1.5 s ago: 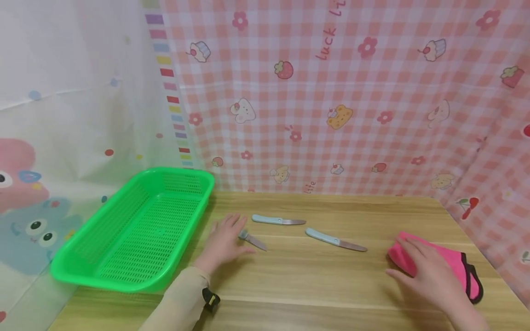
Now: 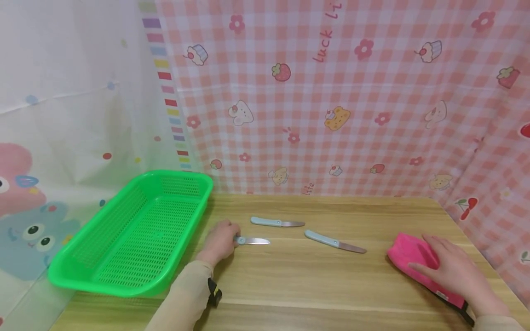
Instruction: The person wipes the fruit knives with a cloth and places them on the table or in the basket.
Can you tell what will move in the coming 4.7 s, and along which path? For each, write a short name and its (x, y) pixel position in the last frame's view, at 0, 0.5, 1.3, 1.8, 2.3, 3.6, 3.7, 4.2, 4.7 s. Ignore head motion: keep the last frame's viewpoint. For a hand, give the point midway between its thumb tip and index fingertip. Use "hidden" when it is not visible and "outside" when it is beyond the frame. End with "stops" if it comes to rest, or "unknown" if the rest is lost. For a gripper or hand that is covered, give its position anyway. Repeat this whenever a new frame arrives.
fruit knife with light blue handle: (244, 240) (246, 235) (251, 231) (257, 230) (263, 232) (272, 234) (273, 234) (278, 235) (278, 236)
pink cloth with black trim: (426, 266) (425, 266) (423, 266) (419, 265) (415, 269) (343, 240) (337, 239) (308, 241) (298, 244)
left hand: (238, 239) (241, 235) (246, 233) (252, 232) (259, 234) (271, 233) (272, 232) (276, 234) (277, 234)
right hand: (408, 246) (405, 247) (399, 252) (399, 254) (397, 257) (338, 233) (333, 232) (306, 234) (295, 237)

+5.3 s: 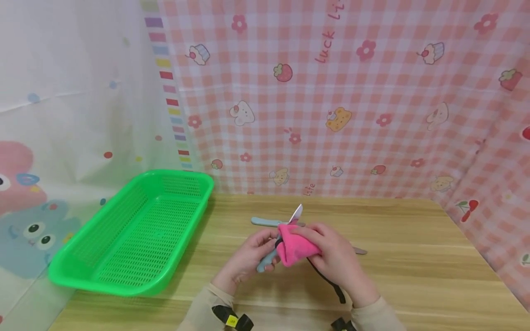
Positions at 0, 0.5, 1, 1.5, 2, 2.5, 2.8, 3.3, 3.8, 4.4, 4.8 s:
pink cloth with black trim: (300, 245) (301, 244) (310, 237) (320, 230) (341, 221) (319, 232) (307, 240) (298, 247) (303, 244) (316, 234) (322, 232)
right hand: (297, 237) (299, 236) (306, 229) (318, 224) (338, 217) (317, 226) (304, 232) (296, 239) (301, 235) (314, 227) (320, 225)

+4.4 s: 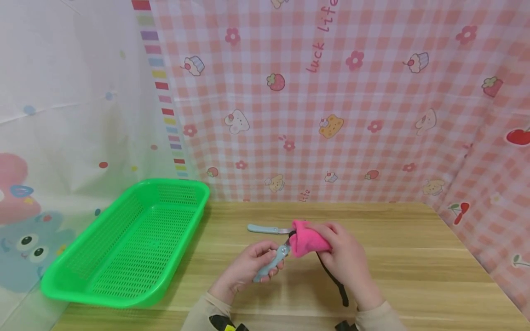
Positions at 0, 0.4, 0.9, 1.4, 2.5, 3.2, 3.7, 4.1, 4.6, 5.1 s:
fruit knife with light blue handle: (283, 251) (283, 251) (279, 248) (277, 246) (279, 249) (283, 252) (281, 251) (276, 248) (274, 246) (269, 247)
pink cloth with black trim: (311, 239) (317, 236) (323, 232) (305, 244) (299, 249) (316, 238) (326, 232) (331, 234) (332, 241) (333, 251)
left hand: (278, 249) (279, 251) (276, 247) (275, 244) (277, 248) (279, 250) (278, 249) (273, 246) (271, 245) (266, 246)
right hand: (309, 232) (315, 230) (321, 227) (304, 236) (296, 241) (313, 231) (324, 227) (326, 227) (327, 234) (330, 244)

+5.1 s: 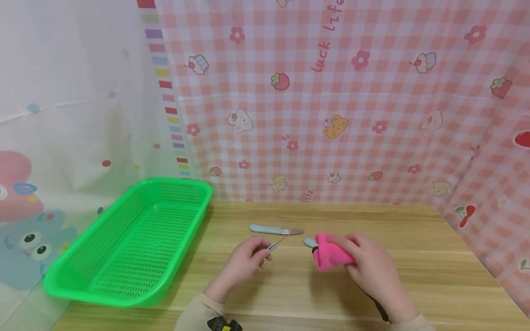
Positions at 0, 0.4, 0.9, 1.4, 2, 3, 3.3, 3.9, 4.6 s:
fruit knife with light blue handle: (272, 247) (271, 240) (276, 234) (284, 239) (283, 240) (276, 236) (277, 235) (281, 239) (281, 241)
pink cloth with black trim: (336, 253) (333, 253) (319, 249) (308, 250) (321, 246) (332, 247) (321, 249) (304, 252) (312, 249)
left hand: (269, 247) (266, 242) (270, 233) (279, 236) (276, 236) (269, 233) (271, 233) (273, 235) (275, 237)
right hand: (333, 245) (331, 246) (317, 241) (307, 242) (320, 240) (330, 242) (319, 243) (303, 243) (310, 243)

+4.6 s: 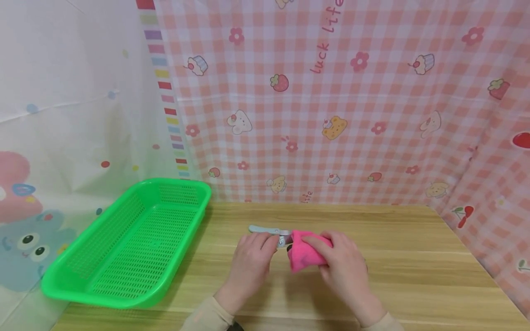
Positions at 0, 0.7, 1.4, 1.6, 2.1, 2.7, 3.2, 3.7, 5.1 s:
fruit knife with light blue handle: (281, 242) (277, 241) (276, 241) (276, 240) (277, 240) (281, 242) (282, 244) (279, 244) (236, 213)
pink cloth with black trim: (311, 250) (324, 247) (329, 246) (326, 247) (315, 251) (304, 255) (307, 253) (317, 250) (341, 249)
left hand: (274, 238) (272, 238) (271, 239) (271, 240) (272, 239) (276, 240) (277, 241) (275, 241) (231, 213)
right hand: (309, 244) (322, 242) (326, 242) (323, 243) (314, 245) (304, 246) (306, 247) (316, 245) (339, 244)

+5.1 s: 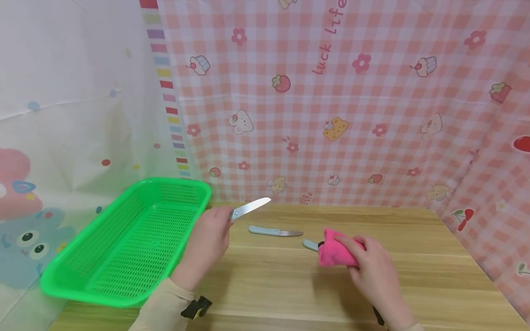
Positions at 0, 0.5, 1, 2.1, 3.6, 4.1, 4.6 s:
fruit knife with light blue handle: (237, 213) (198, 191) (166, 190) (151, 216) hidden (153, 240) (153, 240)
pink cloth with black trim: (341, 250) (353, 250) (362, 250) (369, 252) stops
left hand: (232, 213) (197, 194) (168, 190) (153, 216) unknown
right hand: (339, 245) (350, 246) (358, 247) (366, 248) stops

